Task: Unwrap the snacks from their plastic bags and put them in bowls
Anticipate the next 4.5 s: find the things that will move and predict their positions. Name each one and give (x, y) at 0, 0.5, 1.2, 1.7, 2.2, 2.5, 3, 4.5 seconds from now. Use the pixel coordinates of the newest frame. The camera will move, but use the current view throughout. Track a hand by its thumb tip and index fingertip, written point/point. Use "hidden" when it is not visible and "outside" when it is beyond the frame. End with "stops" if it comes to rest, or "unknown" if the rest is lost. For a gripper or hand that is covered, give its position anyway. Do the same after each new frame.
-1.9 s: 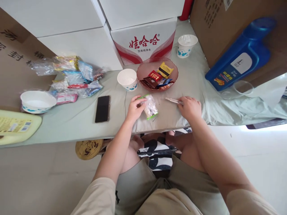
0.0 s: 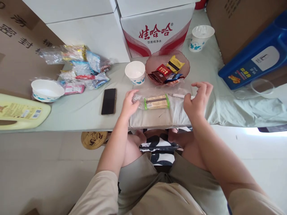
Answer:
yellow-green cracker packet: (157, 102) (156, 103) (155, 104) (159, 103) (177, 60) (167, 63) stops
clear plastic bag: (159, 102) (155, 98) (154, 104) (152, 107) (153, 106) (151, 107) (152, 106) (160, 106)
left hand: (138, 101)/(138, 92) (136, 94)/(136, 97) (147, 106)/(144, 104) (146, 102)/(141, 101) (141, 100)/(137, 99) (141, 98)/(137, 98) (139, 100)/(133, 91) (140, 97)/(135, 94)
right hand: (187, 97)/(185, 89) (166, 104)/(163, 106) (163, 111)/(154, 103) (164, 107)/(157, 97) (174, 65)/(180, 55) (168, 60)/(168, 51) (171, 122)/(168, 121) (184, 110)/(185, 104)

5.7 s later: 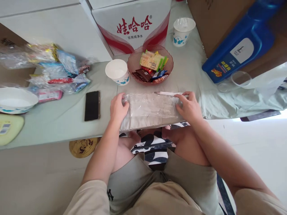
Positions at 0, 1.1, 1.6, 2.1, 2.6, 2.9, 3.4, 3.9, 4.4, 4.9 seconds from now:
clear plastic bag: (152, 106) (148, 102) (144, 103) (144, 104) (140, 99) (141, 100) (144, 102) (149, 94) (146, 102) (107, 83)
left hand: (128, 102)/(126, 95) (144, 99)/(144, 98) (133, 99)/(133, 96) (135, 100)/(131, 98) (135, 103)/(134, 90) (136, 104)/(137, 96) (131, 102)/(131, 98) (132, 98)/(129, 93) (145, 100)/(145, 101) (105, 76)/(99, 78)
right hand: (178, 105)/(174, 96) (151, 99)/(155, 96) (153, 97)/(153, 97) (154, 95)/(155, 90) (154, 95)/(159, 84) (148, 99)/(151, 99) (155, 95)/(155, 96) (155, 96)/(159, 93) (150, 101)/(152, 97) (147, 102)/(146, 102)

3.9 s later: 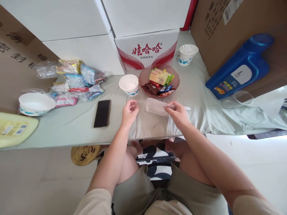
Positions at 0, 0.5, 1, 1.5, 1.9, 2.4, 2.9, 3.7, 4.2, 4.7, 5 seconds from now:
clear plastic bag: (158, 107) (154, 114) (122, 96) hidden hidden hidden hidden hidden hidden hidden hidden
teal snack packet: (93, 93) (93, 93) (93, 93) (93, 93) (93, 93) (94, 92) (81, 82) (153, 130) (151, 122) (152, 115) (148, 116)
clear plastic bag: (92, 93) (92, 93) (92, 93) (92, 93) (92, 93) (94, 93) (81, 84) (153, 124) (150, 120) (151, 116) (148, 116)
left hand: (142, 110)/(139, 105) (154, 112)/(154, 113) (121, 90)/(116, 92) (141, 88)/(140, 87) (89, 80)/(89, 81) (97, 98)/(98, 90) (74, 86)/(76, 82) (151, 137)/(154, 128) (151, 125)/(152, 120) (148, 120)/(147, 114) (146, 119)/(142, 113)
right hand: (164, 109)/(167, 107) (158, 113)/(160, 110) (155, 114)/(154, 114) (161, 115)/(159, 116) (160, 116)/(159, 118) (157, 118)/(156, 120) (158, 118)/(157, 119) (156, 118)/(157, 105) (156, 124)/(152, 121) (152, 126)/(148, 128) (165, 116)/(160, 112)

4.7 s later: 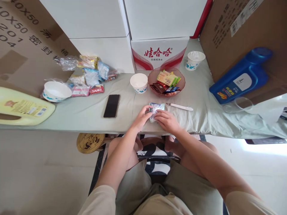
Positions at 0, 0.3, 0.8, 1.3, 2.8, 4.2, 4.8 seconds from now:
teal snack packet: (157, 110) (153, 111) (151, 105) (142, 102) (159, 109) (160, 114) (166, 78)
clear plastic bag: (156, 111) (153, 111) (151, 105) (142, 102) (156, 109) (151, 115) (154, 115)
white utility knife: (180, 107) (180, 107) (170, 109) (169, 110) (182, 109) stops
left hand: (153, 114)/(153, 109) (151, 113)/(148, 108) (151, 111)/(147, 106) (144, 107)/(135, 102) (147, 115)/(147, 115) (146, 104)/(143, 107) (142, 104)/(140, 106)
right hand: (156, 120)/(152, 121) (168, 112)/(165, 109) (170, 111)/(168, 113) (171, 113)/(169, 113) (173, 115)/(169, 115) (163, 120)/(156, 110) (172, 69)/(175, 66)

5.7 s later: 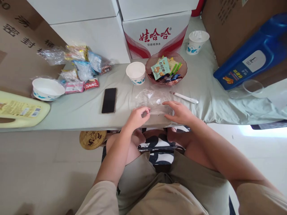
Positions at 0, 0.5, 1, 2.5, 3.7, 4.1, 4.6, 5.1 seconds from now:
clear plastic bag: (155, 103) (156, 96) (156, 100) (161, 109) (163, 114) (157, 123) (162, 104) (165, 102)
left hand: (149, 114)/(149, 116) (138, 106)/(135, 105) (141, 106)/(134, 98) (143, 106)/(142, 107) (145, 113)/(145, 111) (152, 120)/(149, 112) (158, 105)/(158, 103) (151, 104)/(151, 105)
right hand: (165, 114)/(161, 106) (174, 106)/(172, 99) (177, 102)/(174, 102) (182, 96)/(180, 99) (184, 116)/(175, 102) (163, 121)/(160, 117) (164, 102)/(167, 101) (170, 105)/(169, 108)

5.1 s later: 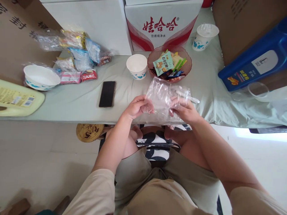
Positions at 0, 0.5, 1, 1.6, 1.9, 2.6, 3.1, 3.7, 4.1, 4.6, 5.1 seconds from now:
clear plastic bag: (165, 100) (161, 106) (158, 102) (161, 103) (166, 94) (161, 99) (157, 101) hidden hidden hidden hidden
left hand: (150, 101)/(151, 102) (154, 103)/(152, 98) (154, 102)/(155, 95) (146, 95)/(146, 101) (147, 99)/(144, 91) (158, 97)/(155, 98) (156, 104)/(148, 92) (139, 71)/(141, 67) unknown
right hand: (171, 104)/(169, 107) (167, 103)/(172, 90) (166, 100)/(166, 100) (177, 94)/(173, 100) (171, 97)/(177, 91) (165, 97)/(169, 92) (159, 100)/(162, 93) (150, 96)/(148, 96) (152, 98)/(151, 99) (150, 101)/(151, 101) (151, 102)/(152, 102)

